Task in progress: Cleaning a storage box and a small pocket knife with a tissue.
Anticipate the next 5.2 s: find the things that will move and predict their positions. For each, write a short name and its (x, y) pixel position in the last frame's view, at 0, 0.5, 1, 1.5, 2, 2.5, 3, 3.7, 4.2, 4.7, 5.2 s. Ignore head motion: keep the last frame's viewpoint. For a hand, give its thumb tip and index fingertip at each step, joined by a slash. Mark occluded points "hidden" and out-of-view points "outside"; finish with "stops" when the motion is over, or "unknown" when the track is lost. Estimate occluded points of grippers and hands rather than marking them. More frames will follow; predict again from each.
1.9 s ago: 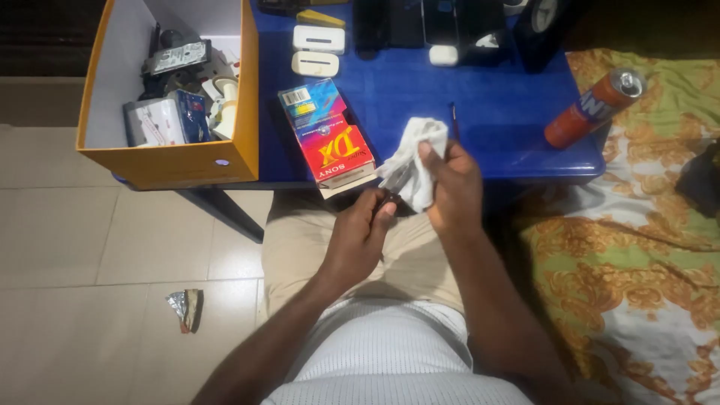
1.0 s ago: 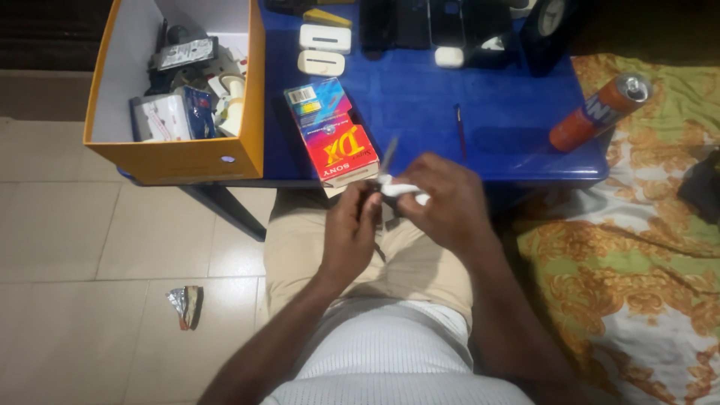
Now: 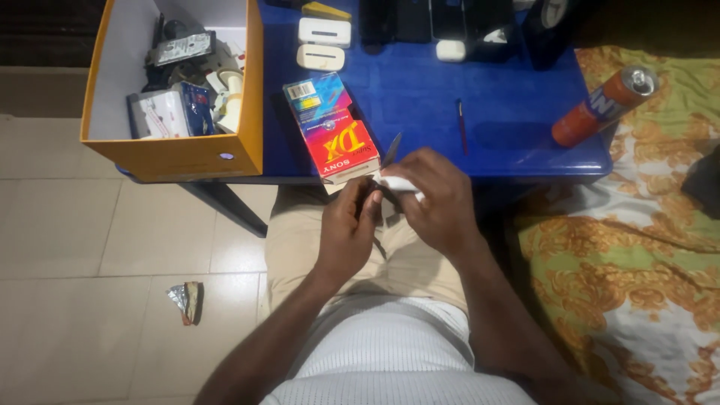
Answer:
small folding pocket knife: (380, 178) (380, 174) (369, 174) (376, 174) (377, 165) (376, 169) (372, 158) (369, 157) (382, 173) (389, 163) (380, 166)
white tissue: (399, 185) (412, 179) (410, 176) (398, 186) (417, 172) (380, 164) (377, 168) (360, 192) (389, 179) (399, 171) (378, 187)
left hand: (379, 195)/(379, 188) (379, 196)/(375, 178) (361, 186)/(386, 194) (367, 184)/(380, 192) (356, 174)/(386, 175) (374, 185)/(388, 171) (362, 178)/(377, 164) (346, 178)/(372, 177) (365, 188)/(388, 178) (377, 197)/(382, 165) (348, 184)/(376, 180)
right hand: (407, 190)/(388, 169) (405, 178)/(398, 164) (406, 174)/(407, 157) (416, 191)/(392, 171) (410, 173)/(414, 153) (381, 185)/(377, 158) (384, 185)/(377, 162) (369, 208)/(363, 188) (386, 183)/(390, 167) (394, 174)/(397, 158) (375, 195)/(381, 180)

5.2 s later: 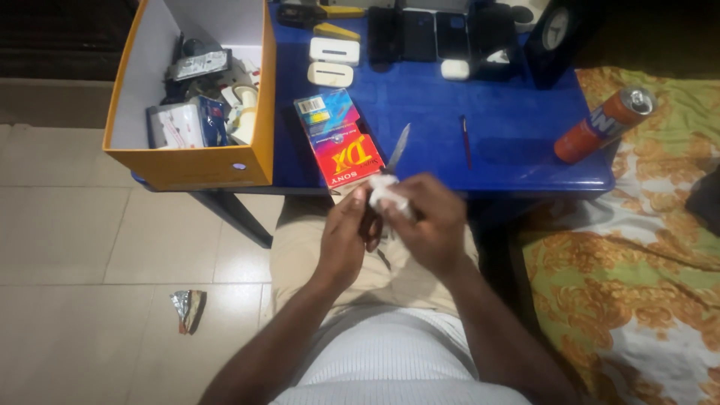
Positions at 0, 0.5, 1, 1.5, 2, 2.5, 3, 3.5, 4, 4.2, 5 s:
small folding pocket knife: (388, 174) (377, 167) (387, 167) (373, 167) (383, 168) (395, 169) (387, 172) (387, 172) (374, 168) (376, 168) (393, 172)
white tissue: (387, 195) (367, 219) (383, 197) (402, 202) (407, 197) (401, 190) (386, 200) (404, 188) (377, 210) (375, 212) (412, 196)
left hand: (357, 192)/(385, 188) (340, 182)/(369, 171) (363, 189)/(380, 171) (373, 192)/(381, 183) (381, 195)/(375, 192) (384, 201)/(379, 199) (371, 194)/(372, 194) (374, 192)/(380, 189) (356, 185)/(376, 177) (358, 188)/(371, 176) (389, 205)/(398, 190)
right hand: (385, 202)/(390, 188) (364, 234)/(362, 218) (383, 208)/(385, 190) (400, 197)/(404, 182) (403, 188)/(407, 174) (397, 192)/(402, 178) (381, 209)/(380, 192) (399, 189)/(402, 173) (375, 223)/(369, 200) (373, 224)/(369, 206) (412, 186)/(413, 174)

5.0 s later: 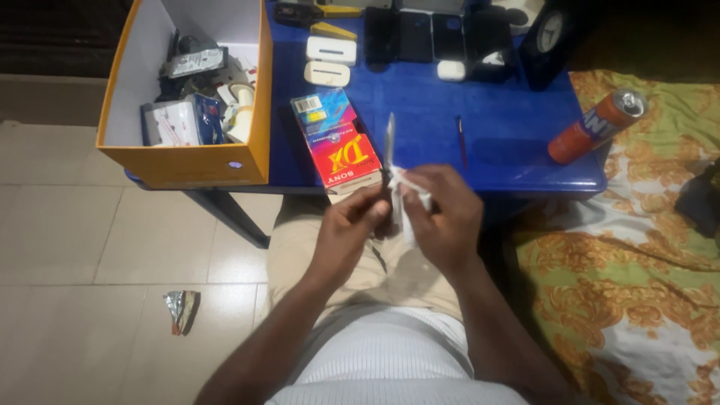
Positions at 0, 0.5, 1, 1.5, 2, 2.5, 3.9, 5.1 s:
small folding pocket knife: (388, 172) (389, 176) (387, 177) (380, 171) (373, 174) (352, 169) (356, 178) (359, 193)
white tissue: (406, 196) (412, 196) (405, 201) (385, 189) (379, 203) (364, 197) (405, 219) (427, 241)
left hand: (384, 205)/(393, 190) (386, 205)/(387, 178) (383, 205)/(384, 181) (381, 217)/(379, 180) (353, 196)/(366, 178) (350, 187)/(353, 176) (351, 192)/(358, 185) (351, 190)/(361, 181)
right hand: (407, 186)/(408, 174) (406, 187)/(414, 174) (402, 197)/(398, 181) (389, 203)/(379, 185) (378, 233)/(369, 221) (375, 237)/(357, 223) (436, 209)/(424, 209) (435, 193)/(413, 188)

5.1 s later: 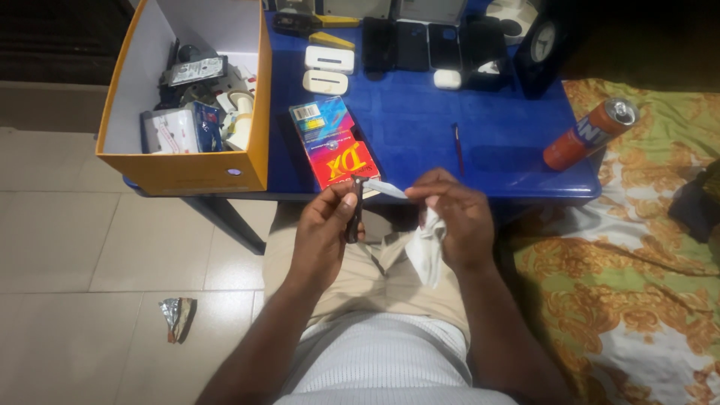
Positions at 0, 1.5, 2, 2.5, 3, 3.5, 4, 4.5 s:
small folding pocket knife: (358, 199) (360, 201) (367, 196) (388, 181) (411, 130) (417, 79) (405, 83) (410, 78)
white tissue: (425, 247) (404, 245) (409, 243) (424, 225) (447, 176) (451, 125) (457, 110) (462, 103)
left hand: (350, 197)/(359, 188) (367, 204)/(363, 195) (372, 197)/(366, 189) (383, 183)/(378, 166) (395, 137)/(395, 122) (395, 81)/(399, 78) (384, 78)/(387, 70) (390, 76)/(388, 77)
right hand: (433, 200)/(411, 195) (376, 223)/(377, 199) (383, 215)/(384, 196) (404, 192)/(406, 174) (428, 134)/(430, 121) (427, 85)/(428, 74) (415, 85)/(416, 81) (421, 76)/(427, 67)

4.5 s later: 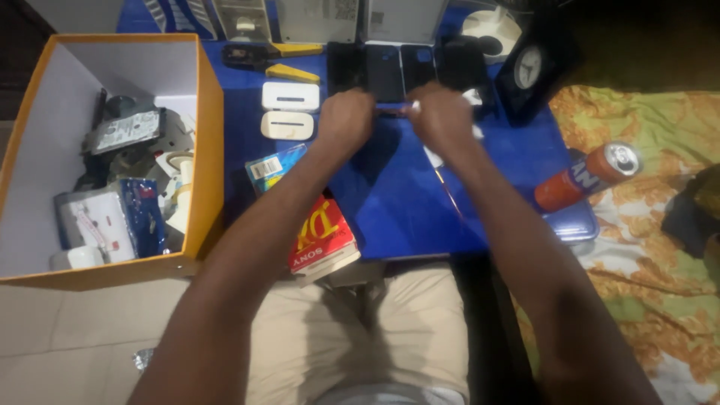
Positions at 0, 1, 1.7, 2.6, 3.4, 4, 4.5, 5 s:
small folding pocket knife: (391, 111) (394, 153) stops
white tissue: (452, 139) (358, 265) (370, 300) (435, 256) (352, 260) (355, 264) (367, 231) (364, 255)
colorful Sony DX videotape box: (304, 214) (304, 214) (317, 247) (362, 274) (358, 267) (356, 271) (357, 275) (353, 265)
left hand: (369, 110)/(367, 111) (300, 290)/(291, 279) (316, 295)/(305, 273) (361, 334)/(348, 294) (355, 326)/(348, 288) (353, 325)/(344, 286) (359, 324)/(347, 291) (351, 316)/(347, 285)
right hand: (404, 110)/(411, 99) (353, 238)/(361, 221) (367, 276)/(373, 260) (447, 257)/(461, 258) (339, 306)/(322, 275) (317, 339)/(331, 266) (322, 294)/(338, 227) (322, 327)/(343, 256)

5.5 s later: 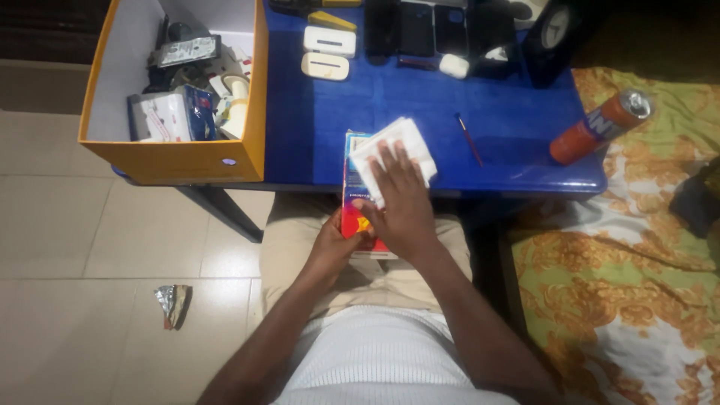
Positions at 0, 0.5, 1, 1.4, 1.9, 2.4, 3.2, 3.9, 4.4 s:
white tissue: (394, 156) (421, 158) (412, 168) (428, 160) (403, 171) (426, 177) (349, 200) (399, 170) (410, 172)
colorful Sony DX videotape box: (370, 196) (373, 201) (374, 211) (382, 202) (359, 190) (372, 194) (349, 201) (373, 236) (378, 238)
left hand: (370, 230)/(369, 208) (374, 236)/(364, 208) (375, 242)/(367, 220) (377, 242)/(368, 216) (367, 229)/(357, 208) (374, 234)/(342, 199) (302, 219)/(342, 213) (359, 248)/(378, 240) (363, 253)/(387, 237)
right hand: (355, 204)/(367, 160) (387, 185)/(405, 146) (403, 198)/(394, 154) (431, 176)/(423, 141) (403, 191)/(405, 156) (400, 192)/(408, 163) (349, 242)/(335, 212) (390, 201)/(399, 154) (412, 182)/(414, 152)

